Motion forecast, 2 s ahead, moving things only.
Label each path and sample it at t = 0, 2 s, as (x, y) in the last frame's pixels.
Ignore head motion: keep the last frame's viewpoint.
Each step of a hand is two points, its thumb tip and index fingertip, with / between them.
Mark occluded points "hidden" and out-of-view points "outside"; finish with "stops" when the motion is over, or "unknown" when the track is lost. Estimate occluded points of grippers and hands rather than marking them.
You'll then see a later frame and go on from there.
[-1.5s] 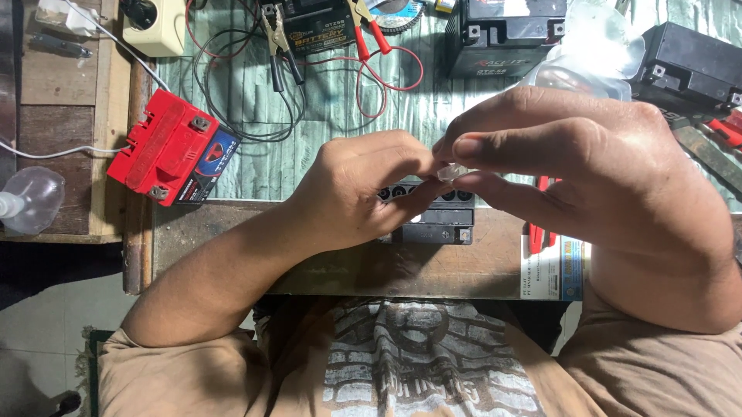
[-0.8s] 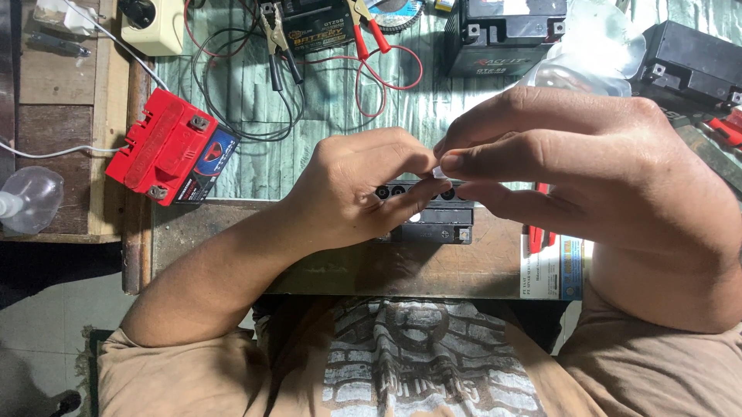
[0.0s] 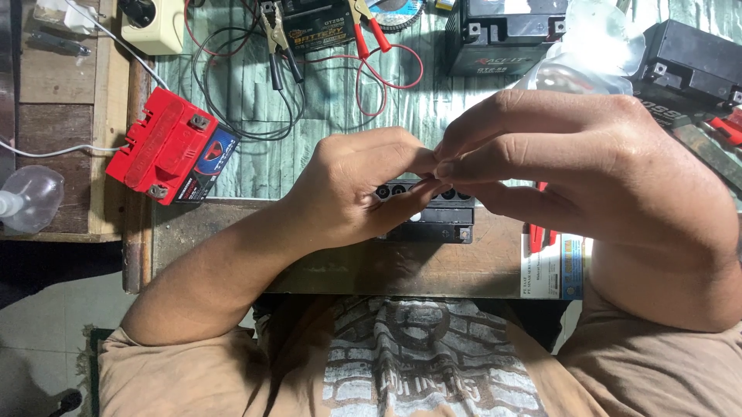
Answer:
thin clear plastic syringe: (436, 174) (650, 25)
left hand: (441, 185)/(447, 167) (648, 57)/(653, 29)
right hand: (467, 181)/(444, 178) (668, 10)/(686, 12)

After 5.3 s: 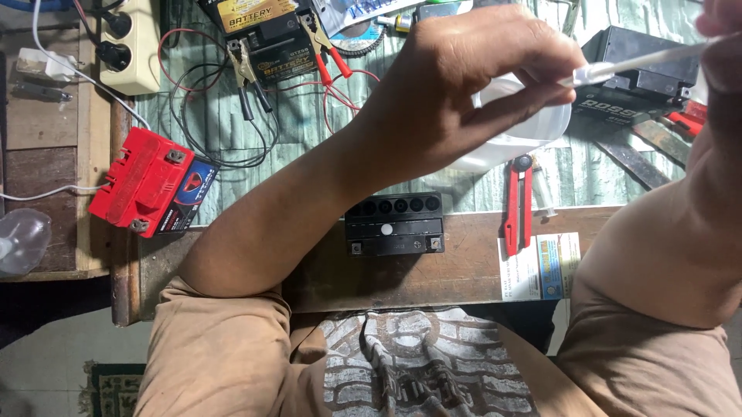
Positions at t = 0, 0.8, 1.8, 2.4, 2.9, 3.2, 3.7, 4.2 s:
thin clear plastic syringe: (591, 74) (482, 179) (446, 181) (444, 179) (437, 181) stops
left hand: (571, 95)/(578, 69) (455, 206)/(454, 197) (444, 190)/(427, 183) (441, 206)/(425, 182) (435, 192)/(430, 181) (432, 188)/(432, 180) (439, 193)/(435, 183) (442, 190)/(436, 184)
right hand: (725, 48)/(725, 12) (474, 187)/(516, 135) (448, 194)/(452, 180) (466, 166)/(490, 143) (454, 180)/(467, 169) (449, 184)/(466, 172) (450, 189)/(459, 186) (448, 194)/(454, 184)

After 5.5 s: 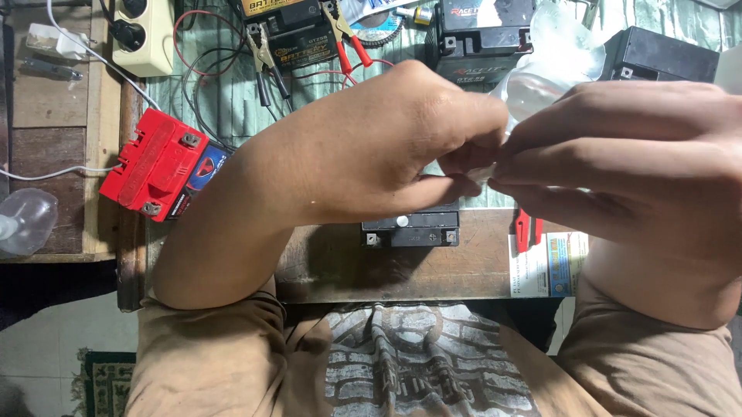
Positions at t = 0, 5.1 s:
thin clear plastic syringe: (480, 174) (591, 50)
left hand: (473, 185)/(466, 167) (591, 70)/(580, 57)
right hand: (497, 183)/(493, 174) (718, 79)/outside

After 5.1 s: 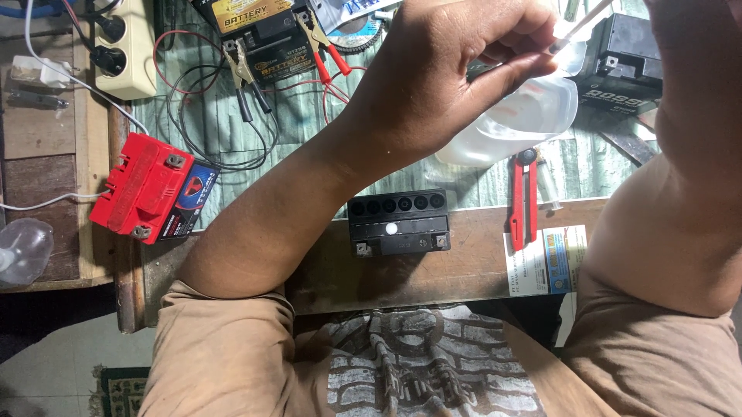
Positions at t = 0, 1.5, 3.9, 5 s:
thin clear plastic syringe: (566, 38) (488, 188) (459, 184) (452, 197)
left hand: (555, 63)/(541, 50) (463, 198)/(463, 187) (441, 186)/(442, 185) (435, 194)/(428, 196)
right hand: (705, 57)/outside (559, 182)/(590, 153) (496, 195)/(477, 176) (629, 150)/(630, 134)

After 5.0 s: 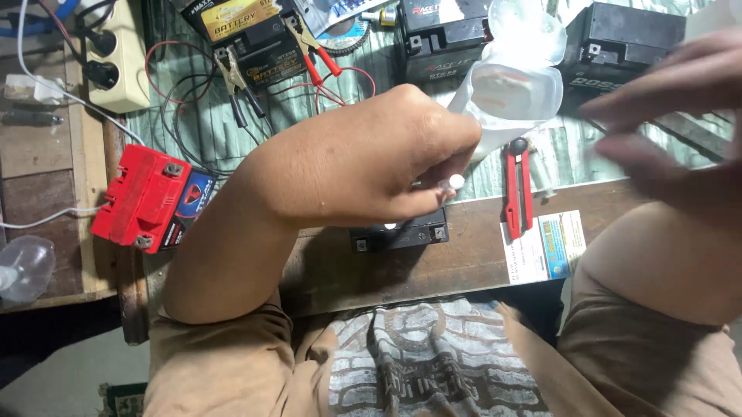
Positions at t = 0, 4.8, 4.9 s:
thin clear plastic syringe: (453, 184) (559, 39) (558, 40)
left hand: (436, 184)/(430, 185) (539, 61)/(543, 37) (538, 61)/(543, 36)

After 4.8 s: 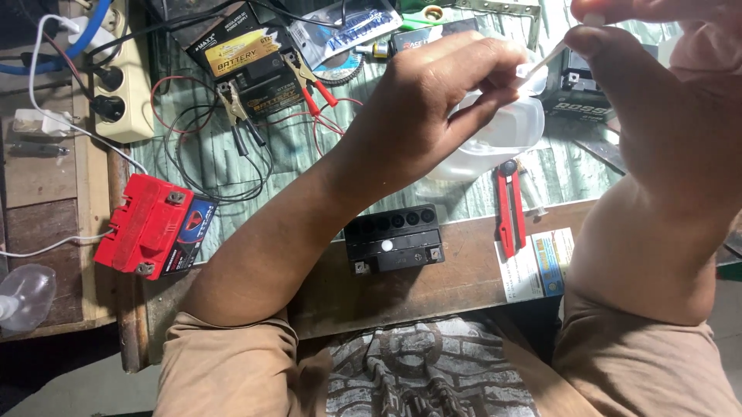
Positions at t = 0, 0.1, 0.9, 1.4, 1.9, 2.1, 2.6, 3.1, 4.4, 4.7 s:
thin clear plastic syringe: (533, 73) (534, 72) (535, 80) (546, 84) (544, 64) (557, 63) (592, 178) (386, 235) (359, 224) (361, 222)
left hand: (517, 91)/(519, 71) (516, 91)/(519, 71) (516, 101)/(523, 78) (524, 110)/(530, 91) (525, 107)/(515, 90) (534, 111)/(542, 76) (533, 204)/(555, 183) (370, 260)/(373, 240) (348, 240)/(355, 225) (349, 239)/(356, 223)

